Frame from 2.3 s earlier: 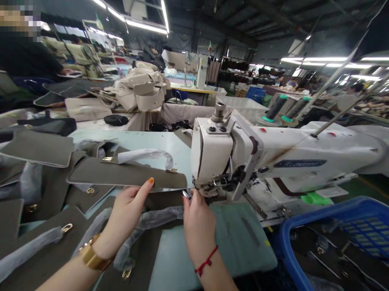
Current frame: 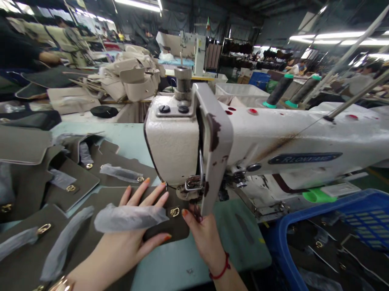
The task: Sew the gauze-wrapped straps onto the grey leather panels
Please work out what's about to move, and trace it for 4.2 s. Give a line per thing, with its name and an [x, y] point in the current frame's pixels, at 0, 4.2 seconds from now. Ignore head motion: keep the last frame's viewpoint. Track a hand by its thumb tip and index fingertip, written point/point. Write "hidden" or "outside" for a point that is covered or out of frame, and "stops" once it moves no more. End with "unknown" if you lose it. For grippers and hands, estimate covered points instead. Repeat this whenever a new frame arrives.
grey leather panel with gauze-wrapped strap: [134, 218] [140, 184]
left hand: [162, 232]/[167, 200] [161, 218]/[163, 208]
right hand: [186, 210]/[180, 213] [186, 198]/[180, 218]

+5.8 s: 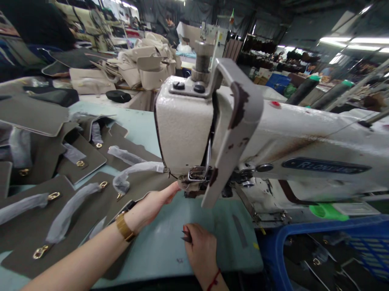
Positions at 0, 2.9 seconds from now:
grey leather panel with gauze-wrapped strap: [141, 183] [167, 235]
left hand: [180, 184]/[178, 194] [185, 183]/[185, 188]
right hand: [191, 235]/[185, 234] [184, 196]/[183, 206]

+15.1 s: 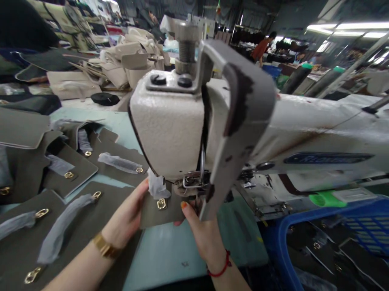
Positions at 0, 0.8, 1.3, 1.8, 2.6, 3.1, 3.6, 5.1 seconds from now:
grey leather panel with gauze-wrapped strap: [159, 199] [160, 196] [161, 194] [160, 185] [154, 188] [150, 189] [144, 187] [132, 195]
small dark thread snips: hidden [200, 215] [200, 216] [198, 221] [195, 227] [200, 215] [189, 205] hidden
left hand: [161, 188]/[164, 184] [177, 213]/[175, 231] unknown
right hand: [185, 202]/[183, 217] [188, 210]/[184, 230] [186, 208]/[185, 230] [186, 218]/[182, 231] [186, 225]/[183, 236] [191, 205]/[183, 214] [179, 195]/[183, 213] [186, 207]/[182, 231]

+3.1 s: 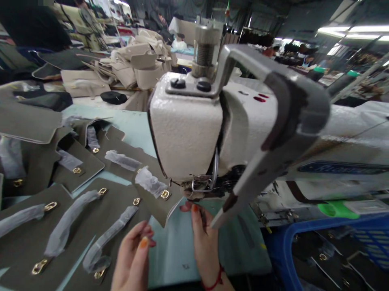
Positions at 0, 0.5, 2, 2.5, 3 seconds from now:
grey leather panel with gauze-wrapped strap: [155, 188] [149, 186] [137, 194] [136, 179] [153, 177]
small dark thread snips: [203, 217] [192, 206] hidden hidden hidden
right hand: [194, 206]/[186, 215] [183, 195]/[186, 214] [190, 208]/[185, 232] [189, 194]/[184, 218] [189, 193]/[178, 208]

